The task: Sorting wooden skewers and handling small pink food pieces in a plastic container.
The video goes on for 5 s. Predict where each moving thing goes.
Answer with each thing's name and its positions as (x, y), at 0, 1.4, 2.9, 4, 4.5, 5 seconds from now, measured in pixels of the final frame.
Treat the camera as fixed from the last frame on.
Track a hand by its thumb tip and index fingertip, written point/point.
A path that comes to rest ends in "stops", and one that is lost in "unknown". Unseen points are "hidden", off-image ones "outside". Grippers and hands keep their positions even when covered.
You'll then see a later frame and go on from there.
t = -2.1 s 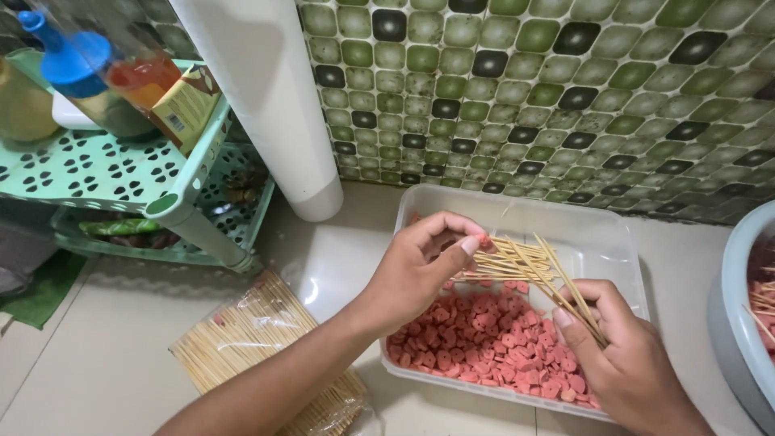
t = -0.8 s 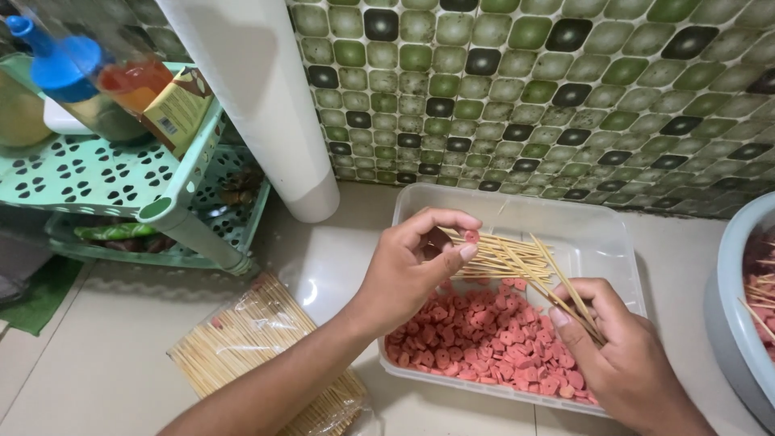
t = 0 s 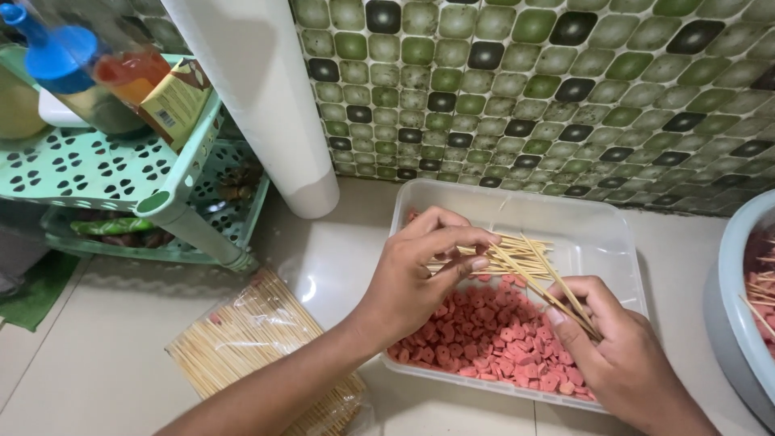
handful of wooden skewers: (557, 289) (558, 293) (496, 222) (451, 219) (447, 215) (463, 222)
small pink sausage slice: (482, 247) (487, 251) (436, 214) hidden hidden hidden
left hand: (481, 266)/(493, 237) (474, 250)/(494, 232) (499, 424)/(523, 396) (494, 434)/(517, 409) stops
right hand: (554, 318)/(550, 300) (554, 318)/(552, 300) (509, 249)/(503, 244) (494, 229)/(469, 218) (496, 229)/(469, 218) (472, 237)/(488, 238)

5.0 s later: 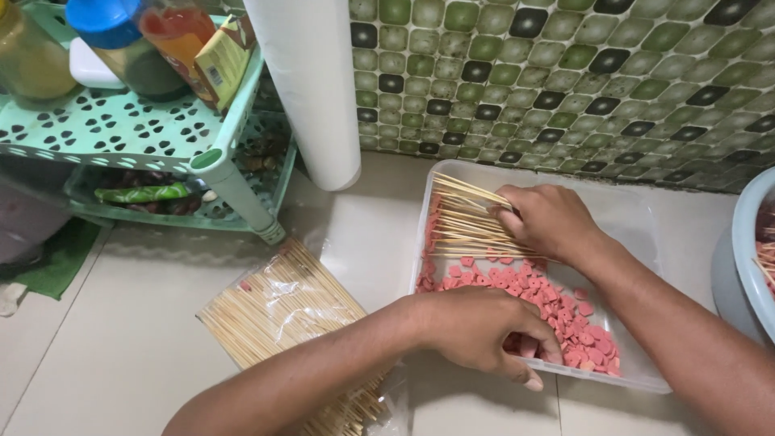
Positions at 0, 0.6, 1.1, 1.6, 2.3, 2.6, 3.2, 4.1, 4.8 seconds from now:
handful of wooden skewers: (487, 197) (487, 195) (483, 197) (544, 226) (529, 257) (538, 254) (555, 235) (581, 249) (582, 253)
small pink sausage slice: hidden hidden hidden hidden hidden hidden hidden (513, 195) (518, 212)
left hand: (536, 385)/(552, 367) (536, 387)/(553, 368) (539, 386)/(553, 372) (562, 375)/(553, 352) (481, 310)/(501, 308) (486, 317)/(504, 314) (536, 307)/(543, 302) (513, 197)/(518, 185) (521, 226)/(521, 203)
right hand: (497, 211)/(511, 213) (500, 211)/(505, 211) (496, 213)/(492, 198) (551, 251)/(550, 256) (570, 295)/(544, 265) (569, 290)/(561, 273) (581, 269)/(558, 241) (585, 272)/(568, 243) (582, 276)/(566, 241)

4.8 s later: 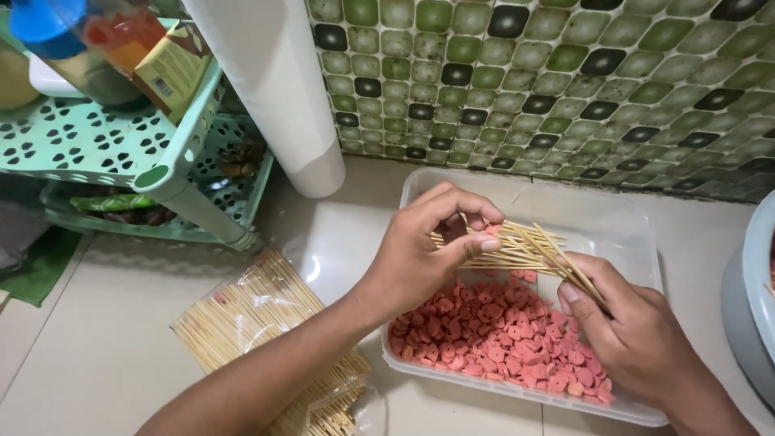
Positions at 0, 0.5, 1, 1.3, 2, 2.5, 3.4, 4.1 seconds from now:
handful of wooden skewers: (570, 270) (572, 267) (573, 256) (543, 250) (499, 210) (474, 199) (475, 194) (474, 213)
small pink sausage slice: (492, 230) (496, 228) (496, 220) (474, 217) (433, 211) hidden hidden hidden
left hand: (494, 245)/(495, 220) (486, 219)/(490, 223) (478, 215)/(474, 219) (557, 391)/(547, 375) (530, 386)/(530, 379) (529, 387)/(531, 377) (532, 382)/(527, 371) (530, 380)/(525, 371)
right hand: (569, 295)/(554, 256) (572, 294)/(560, 260) (578, 283)/(574, 273) (561, 283)/(558, 277) (525, 237)/(523, 231) (500, 221)/(496, 218) (501, 216)/(494, 208) (495, 233)/(493, 236)

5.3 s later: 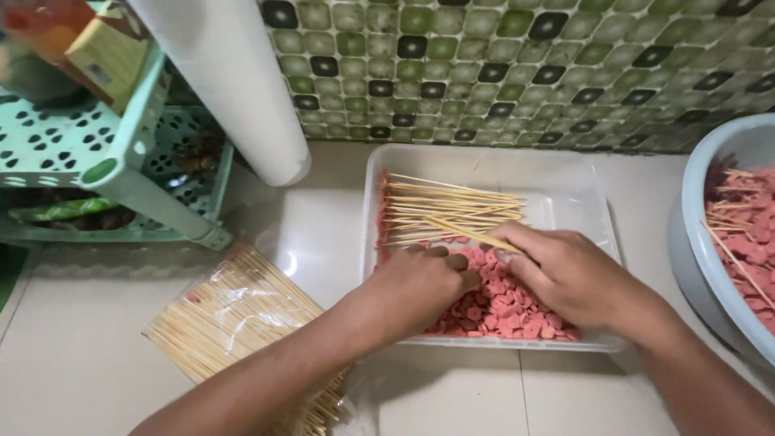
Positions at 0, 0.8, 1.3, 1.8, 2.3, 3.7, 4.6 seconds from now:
handful of wooden skewers: (478, 237) (487, 238) (520, 209) (526, 219) (532, 220) (536, 220) (538, 217)
small pink sausage slice: hidden hidden (495, 265) (463, 197) (459, 189) (456, 187) (465, 193)
left hand: (439, 287)/(466, 282) (455, 302)/(463, 300) (491, 272)/(505, 265) (466, 207)/(471, 193) (462, 201)/(464, 187) (459, 198)/(454, 186) (454, 206)/(467, 189)
right hand: (509, 261)/(487, 239) (522, 267)/(496, 234) (539, 237)/(516, 217) (536, 247)/(530, 221) (530, 245)/(536, 225) (538, 245)/(535, 236) (539, 243)/(534, 233)

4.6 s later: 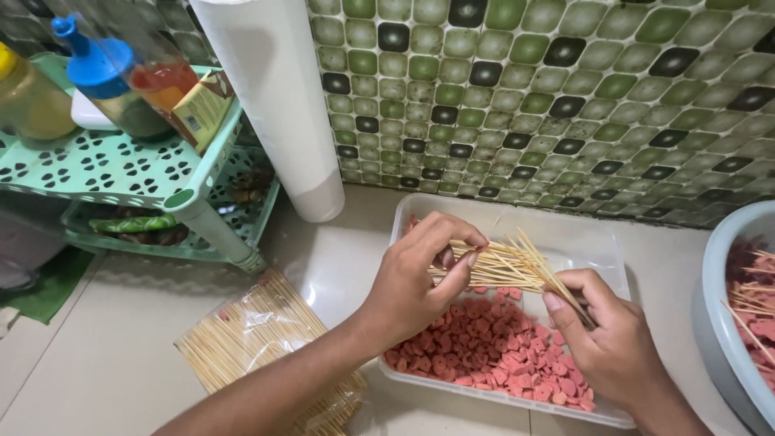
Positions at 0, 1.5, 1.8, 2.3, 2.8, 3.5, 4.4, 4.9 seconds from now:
handful of wooden skewers: (551, 277) (534, 268) (511, 275) (464, 244) (458, 237) stops
left hand: (469, 259)/(481, 245) (523, 374)/(517, 369) (509, 371)/(499, 366) (507, 379)/(492, 369) (511, 379)/(499, 369) (512, 378)/(499, 373) (510, 373)/(489, 367) (484, 345)/(484, 354)
right hand: (551, 302)/(547, 293) (546, 298)/(536, 292) (532, 307)/(534, 309) (485, 260)/(488, 279) (474, 251)/(474, 269) (473, 249)/(464, 254) (473, 247)/(463, 247) (483, 245)/(469, 237)

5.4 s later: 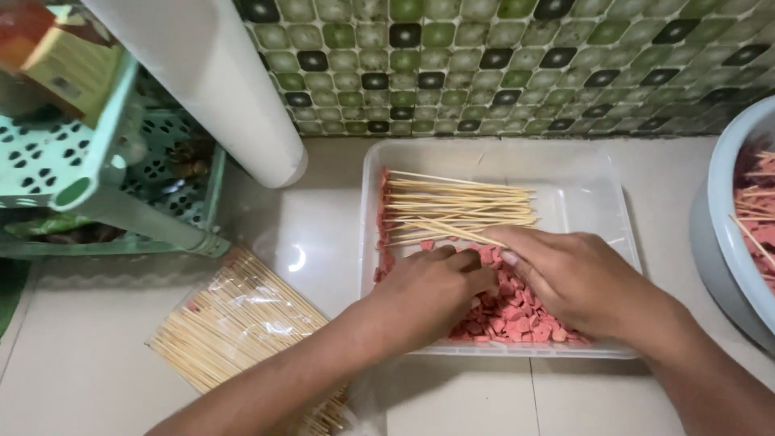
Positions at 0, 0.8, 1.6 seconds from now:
left hand: (464, 295)/(488, 289) (473, 317)/(489, 321) (472, 321)/(488, 327)

